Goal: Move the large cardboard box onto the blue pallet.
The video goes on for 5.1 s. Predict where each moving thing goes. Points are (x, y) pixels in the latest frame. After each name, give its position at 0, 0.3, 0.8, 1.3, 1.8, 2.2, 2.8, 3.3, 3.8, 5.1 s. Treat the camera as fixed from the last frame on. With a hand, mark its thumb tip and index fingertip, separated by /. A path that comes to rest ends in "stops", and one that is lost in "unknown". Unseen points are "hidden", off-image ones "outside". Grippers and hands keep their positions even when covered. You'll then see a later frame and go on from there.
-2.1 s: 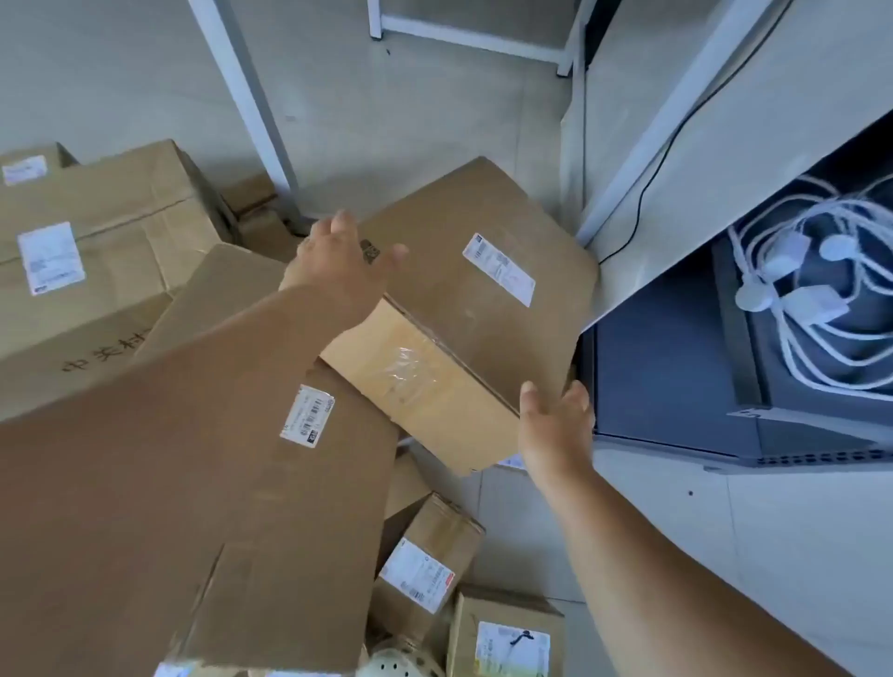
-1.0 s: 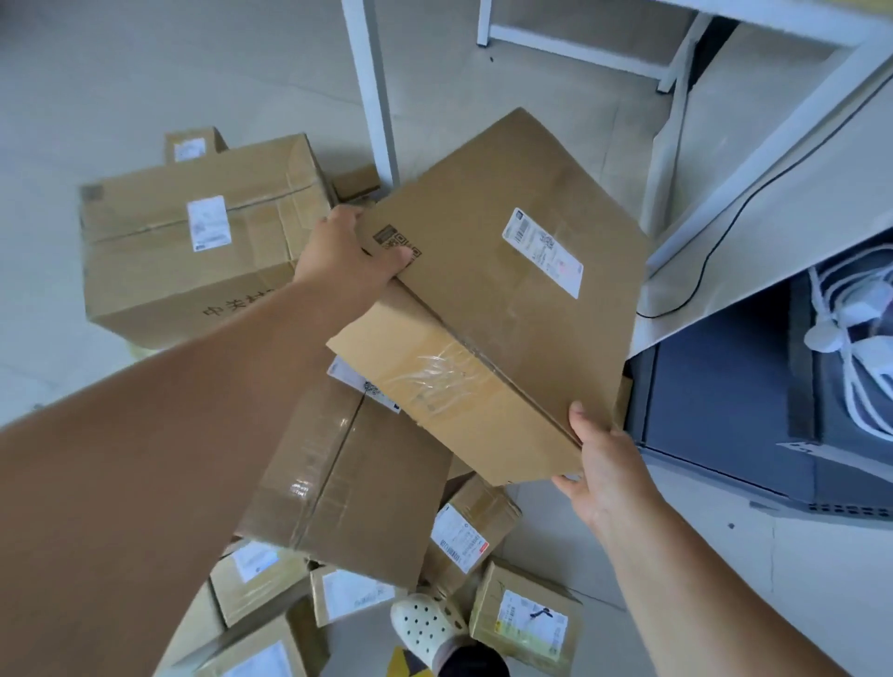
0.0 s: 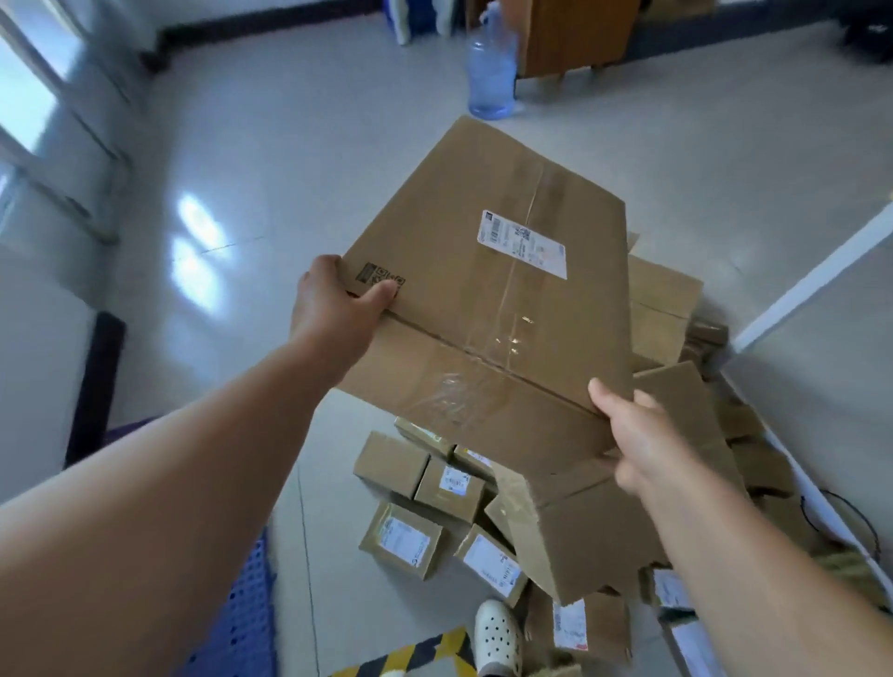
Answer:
large taped cardboard box: (495, 286) (302, 296) outside outside outside (30, 402) (121, 427) (146, 431) (155, 434) (134, 437)
left hand: (389, 273)/(352, 267) (178, 333)/(142, 336) outside outside outside outside (115, 502)/(97, 523) (158, 493)/(153, 523) (156, 485)/(143, 506) (181, 477)/(180, 487)
right hand: (587, 377)/(607, 384) (437, 354)/(449, 352) (170, 441)/(194, 429) (7, 469)/(50, 455) (53, 372)/(85, 367) (120, 364)/(141, 356) (202, 405)/(200, 396) (228, 409)/(234, 396) (205, 410)/(231, 391) (210, 421)/(229, 394)

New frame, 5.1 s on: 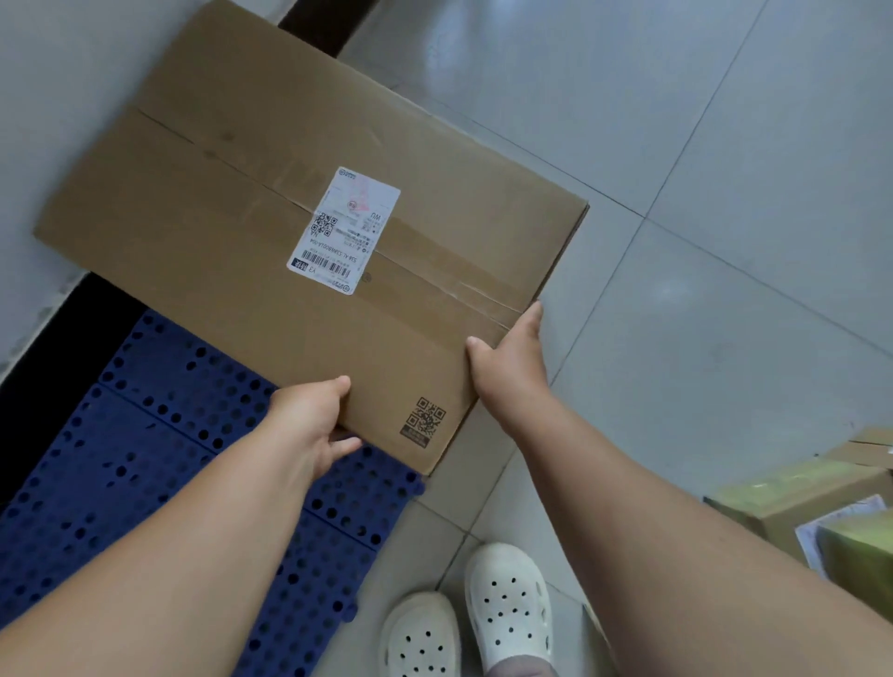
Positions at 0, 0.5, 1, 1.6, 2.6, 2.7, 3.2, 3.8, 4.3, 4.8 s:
large taped cardboard box: (328, 230) (331, 231) (374, 224) stops
left hand: (348, 385)/(333, 386) (355, 361)/(259, 316) (459, 247)/outside unknown
right hand: (475, 333)/(544, 299) (500, 322)/(557, 282) (738, 276)/(804, 104) unknown

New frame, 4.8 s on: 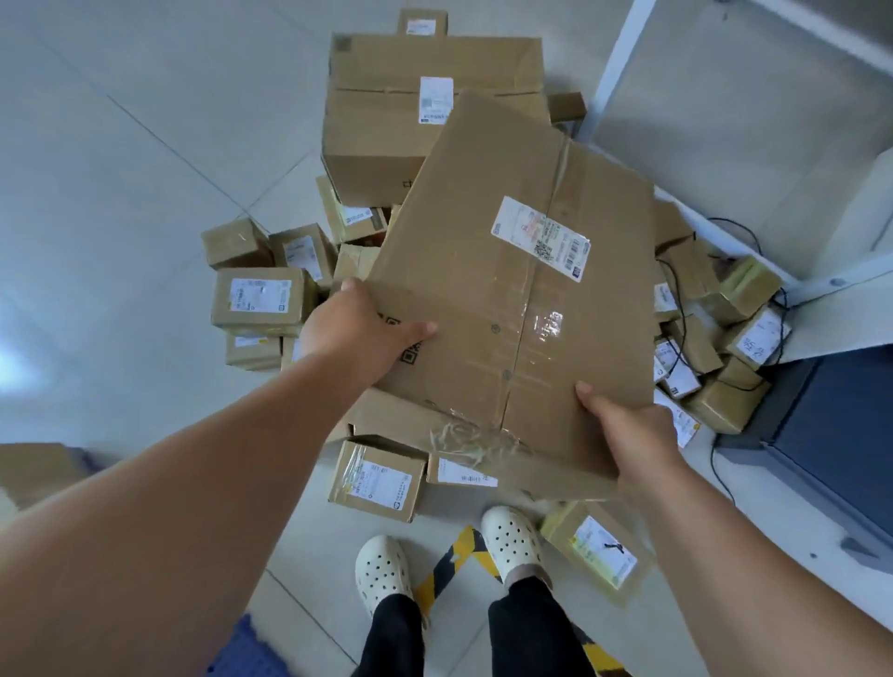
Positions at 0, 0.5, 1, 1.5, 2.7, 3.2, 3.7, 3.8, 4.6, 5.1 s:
large taped cardboard box: (509, 293) (366, 171) outside outside outside outside outside outside outside outside
left hand: (435, 319)/(369, 305) (241, 297)/(144, 336) outside outside outside outside outside outside outside outside
right hand: (574, 379)/(606, 399) (509, 278)/(572, 274) outside/(207, 336) outside outside outside/(90, 649) outside/(64, 657) outside/(76, 675) (109, 627)/(53, 635) (103, 637)/(56, 631)

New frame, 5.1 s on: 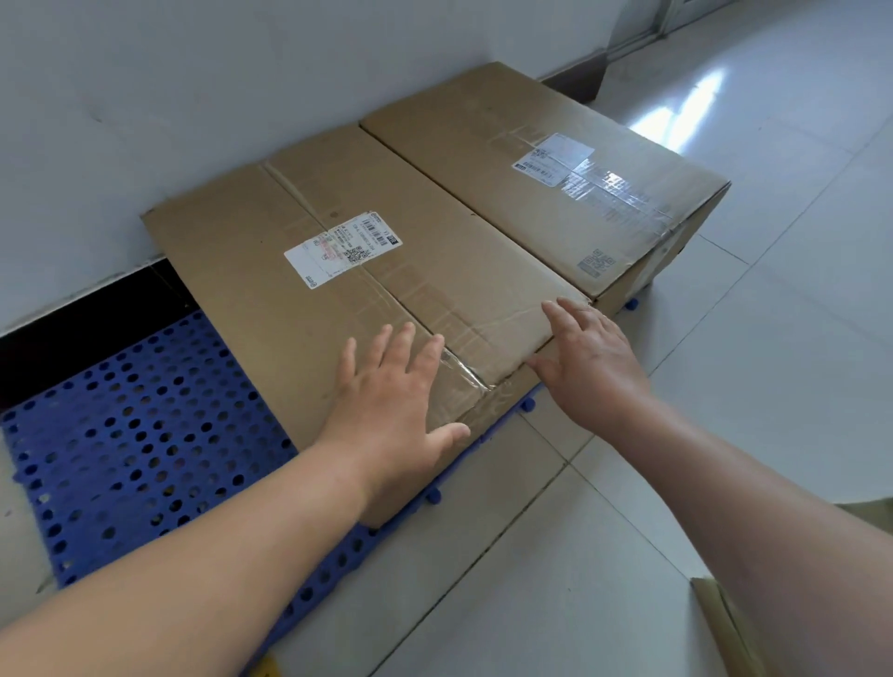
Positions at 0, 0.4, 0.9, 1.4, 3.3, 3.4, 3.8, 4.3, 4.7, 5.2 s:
left hand: (470, 412)/(437, 318) (588, 374)/(577, 267) outside unknown
right hand: (527, 346)/(548, 290) (664, 368)/(708, 318) unknown

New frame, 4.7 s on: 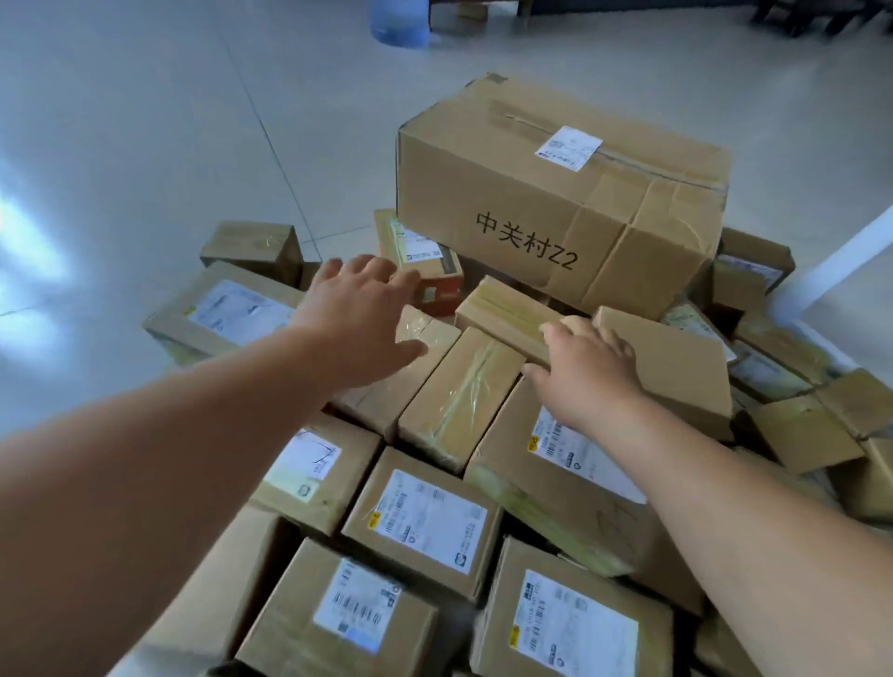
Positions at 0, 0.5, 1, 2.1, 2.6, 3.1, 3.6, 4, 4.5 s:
large cardboard box with Chinese writing: (565, 188) (565, 188) (565, 188) (565, 188) (565, 188) (565, 188) (565, 188) (565, 188) (577, 107)
right hand: (525, 358)/(545, 333) outside unknown

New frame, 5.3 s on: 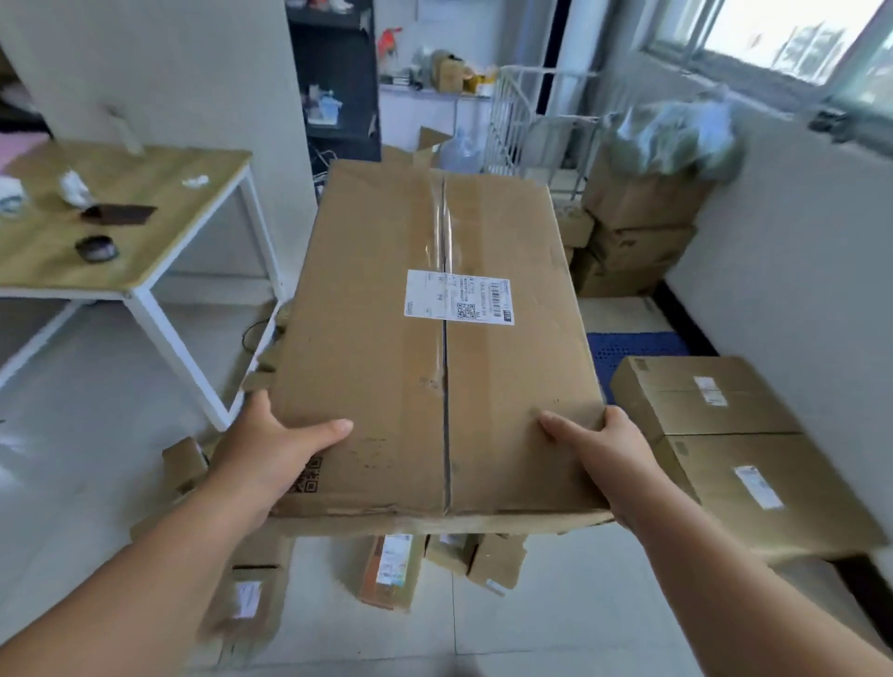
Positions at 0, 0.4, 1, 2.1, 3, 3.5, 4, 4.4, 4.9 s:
large cardboard box with Chinese writing: (444, 342) (603, 322) (832, 294) (757, 212) (689, 233) (688, 248) (664, 276) (646, 308) (643, 326)
left hand: (354, 424)/(307, 398) (529, 379)/(478, 343) (816, 324)/(745, 301) (742, 186)/(705, 180) (677, 198)/(661, 191) (670, 214)/(657, 210) (640, 245)/(635, 239) (621, 283)/(618, 278) (617, 305)/(615, 297)
right hand: (536, 413)/(570, 418) (734, 416)/(768, 436) outside (844, 227)/(842, 255) (735, 236)/(734, 262) (716, 253)/(715, 277) (673, 282)/(677, 310) (648, 321)/(651, 336) (639, 343)/(641, 348)

